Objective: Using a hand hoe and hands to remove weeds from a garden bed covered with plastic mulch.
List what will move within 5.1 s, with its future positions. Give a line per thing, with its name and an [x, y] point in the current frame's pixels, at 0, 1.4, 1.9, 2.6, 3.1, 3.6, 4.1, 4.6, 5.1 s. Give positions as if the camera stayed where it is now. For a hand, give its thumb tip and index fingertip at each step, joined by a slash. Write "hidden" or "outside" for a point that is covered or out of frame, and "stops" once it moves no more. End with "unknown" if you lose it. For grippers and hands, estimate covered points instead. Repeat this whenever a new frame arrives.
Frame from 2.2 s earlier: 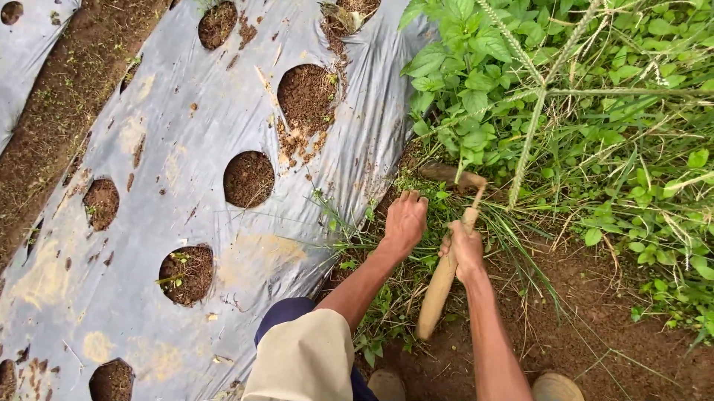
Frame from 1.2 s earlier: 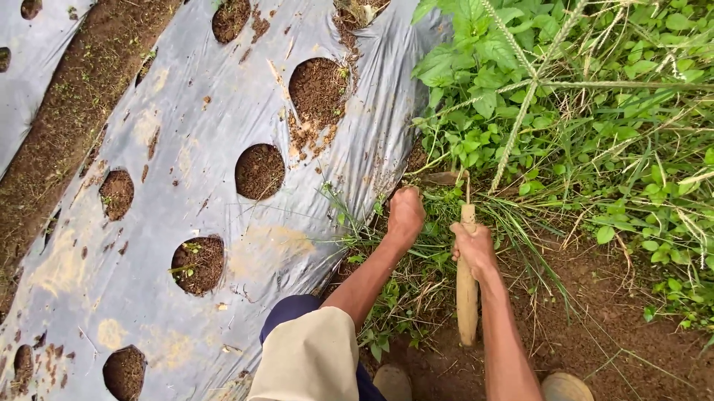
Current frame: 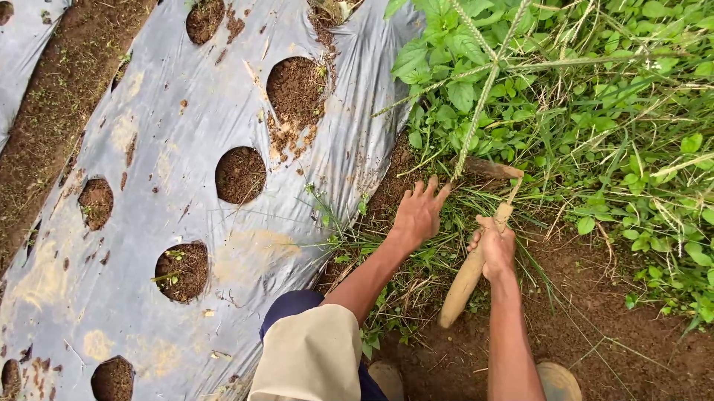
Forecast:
wooden-handled hand hoe: [491, 232] [479, 234] [470, 228] [461, 245] [470, 255] [495, 240] [529, 232] [467, 242] [471, 239]
bunch of pulled weeds and grass: [404, 247] [405, 247] [402, 243] [403, 244] [402, 251] [407, 253] [417, 253] [401, 254] [398, 255]
left hand: [427, 215]/[441, 192] [420, 206]/[414, 202] [418, 204]/[415, 201] [423, 204]/[413, 196] [422, 219]/[417, 219] [429, 224]/[447, 192] [453, 230]/[470, 203] [430, 231]/[432, 218] [426, 232]/[428, 214]
right hand: [479, 218]/[476, 231] [468, 219]/[465, 226] [461, 218]/[460, 226] [452, 233]/[450, 241] [459, 244]/[456, 252] [484, 229]/[481, 235] [516, 225]/[513, 228] [460, 235]/[462, 238] [470, 230]/[472, 230]

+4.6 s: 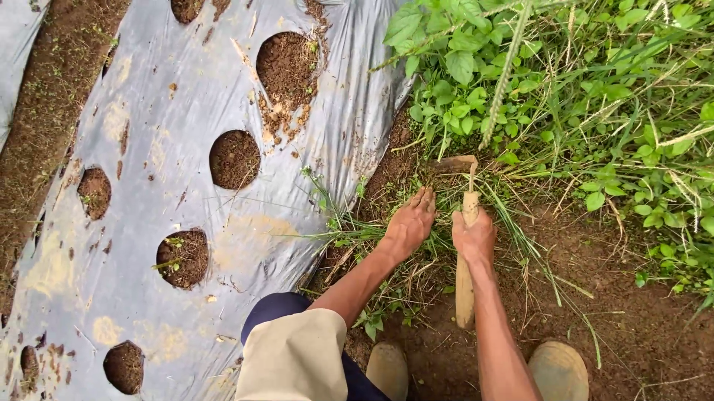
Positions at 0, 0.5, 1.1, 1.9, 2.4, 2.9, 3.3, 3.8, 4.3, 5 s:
wooden-handled hand hoe: [470, 223] [474, 220] [477, 219] [471, 225] [491, 204] [495, 216] [486, 235] [537, 220] [509, 211] [511, 243]
bunch of pulled weeds and grass: [402, 237] [398, 238] [398, 240] [399, 246] [401, 246] [400, 243] [408, 244] [405, 247] [401, 244] [401, 259]
left hand: [430, 213]/[433, 199] [427, 214]/[429, 195] [421, 222]/[427, 207] [417, 234]/[423, 228] [420, 237]/[419, 240] [418, 240]/[428, 227] [444, 196]/[442, 166] [445, 209]/[452, 195] [430, 219]/[439, 215] [410, 250]/[419, 250]
right hand: [461, 216]/[464, 220] [472, 211]/[475, 211] [469, 216]/[471, 217] [467, 210]/[470, 213] [476, 204]/[477, 204] [483, 211]/[481, 214] [476, 225]/[475, 232] [526, 213]/[523, 216] [492, 207]/[491, 212] [501, 228]/[499, 233]

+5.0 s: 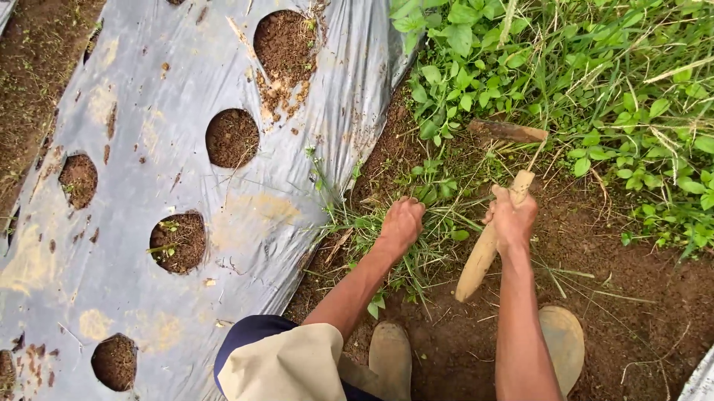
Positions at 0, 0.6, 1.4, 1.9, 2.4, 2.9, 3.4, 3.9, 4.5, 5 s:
wooden-handled hand hoe: [509, 200] [476, 245] [485, 209] [496, 193] [500, 194] [501, 195] [500, 200] [498, 209] [535, 203] [501, 236]
bunch of pulled weeds and grass: [399, 232] [379, 236] stops
left hand: [408, 221]/[417, 222] [443, 199]/[431, 205] [453, 183]/[436, 165] [459, 177]/[453, 175] [453, 174]/[441, 174] [452, 182]/[439, 181] [449, 175]/[443, 180] [462, 201]/[459, 205] [478, 197]/[485, 170] [458, 200]/[462, 201]
right hand: [498, 187]/[496, 192] [467, 229]/[465, 233] [473, 194]/[477, 199] [485, 181]/[485, 185] [489, 183]/[489, 184] [492, 184]/[492, 190] [489, 188]/[487, 193] [487, 200]/[485, 203] [527, 193]/[526, 197] [496, 220]/[496, 223]

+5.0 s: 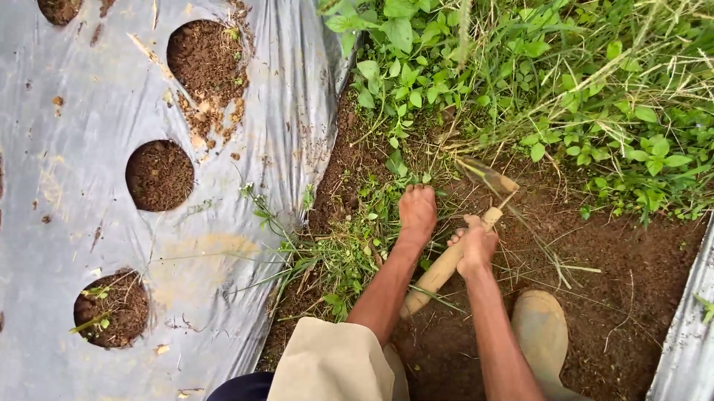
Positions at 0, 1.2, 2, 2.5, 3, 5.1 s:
wooden-handled hand hoe: [474, 232] [457, 218] [469, 228] [463, 232] [479, 232] [467, 198]
left hand: [425, 201]/[428, 201] [414, 208]/[414, 194] [423, 216]/[426, 205] [419, 221]/[422, 209] [420, 225]/[422, 217] [385, 207]/[390, 202]
right hand: [467, 216]/[467, 218] [446, 205]/[448, 209] [458, 214]/[457, 217] [450, 218]/[449, 223] [466, 218]/[467, 222] [457, 186]/[458, 193]

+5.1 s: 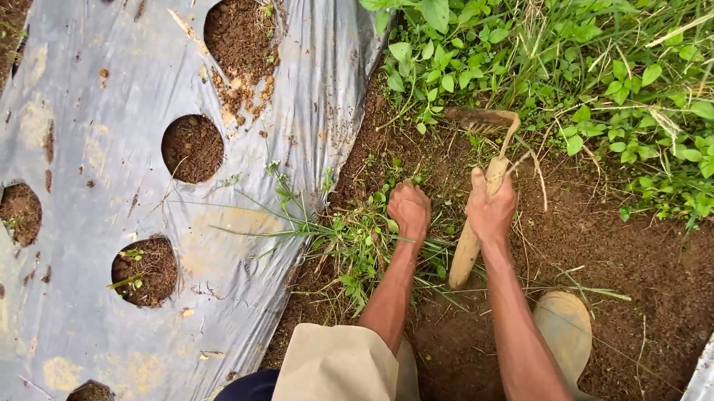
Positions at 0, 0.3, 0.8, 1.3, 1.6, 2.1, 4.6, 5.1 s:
wooden-handled hand hoe: [489, 187] [471, 205] [474, 189] [478, 192] [459, 219] [460, 232] [407, 320] [407, 320]
bunch of pulled weeds and grass: [360, 241] [360, 241] [360, 241] [360, 241] [360, 241] [362, 247] [318, 305] [318, 305]
left hand: [404, 194]/[410, 190] [419, 185]/[417, 188] [422, 190]/[419, 192] [420, 200]/[416, 200] [425, 202]/[420, 205] [413, 218]/[421, 200] unknown
right hand: [479, 175]/[479, 182] [458, 190]/[462, 195] [463, 178]/[466, 182] [466, 183]/[465, 187] [447, 206]/[447, 213] [446, 214]/[444, 222] unknown

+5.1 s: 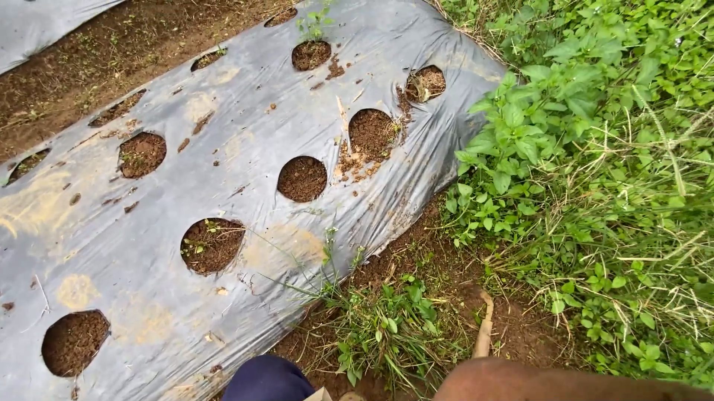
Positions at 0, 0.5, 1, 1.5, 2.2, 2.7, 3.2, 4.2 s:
wooden-handled hand hoe: [484, 334] [484, 334] [484, 334] [483, 345] [514, 327] [496, 322] [506, 317] [495, 291]
bunch of pulled weeds and grass: [387, 329] [387, 329] [387, 329] [385, 329] [400, 321] stops

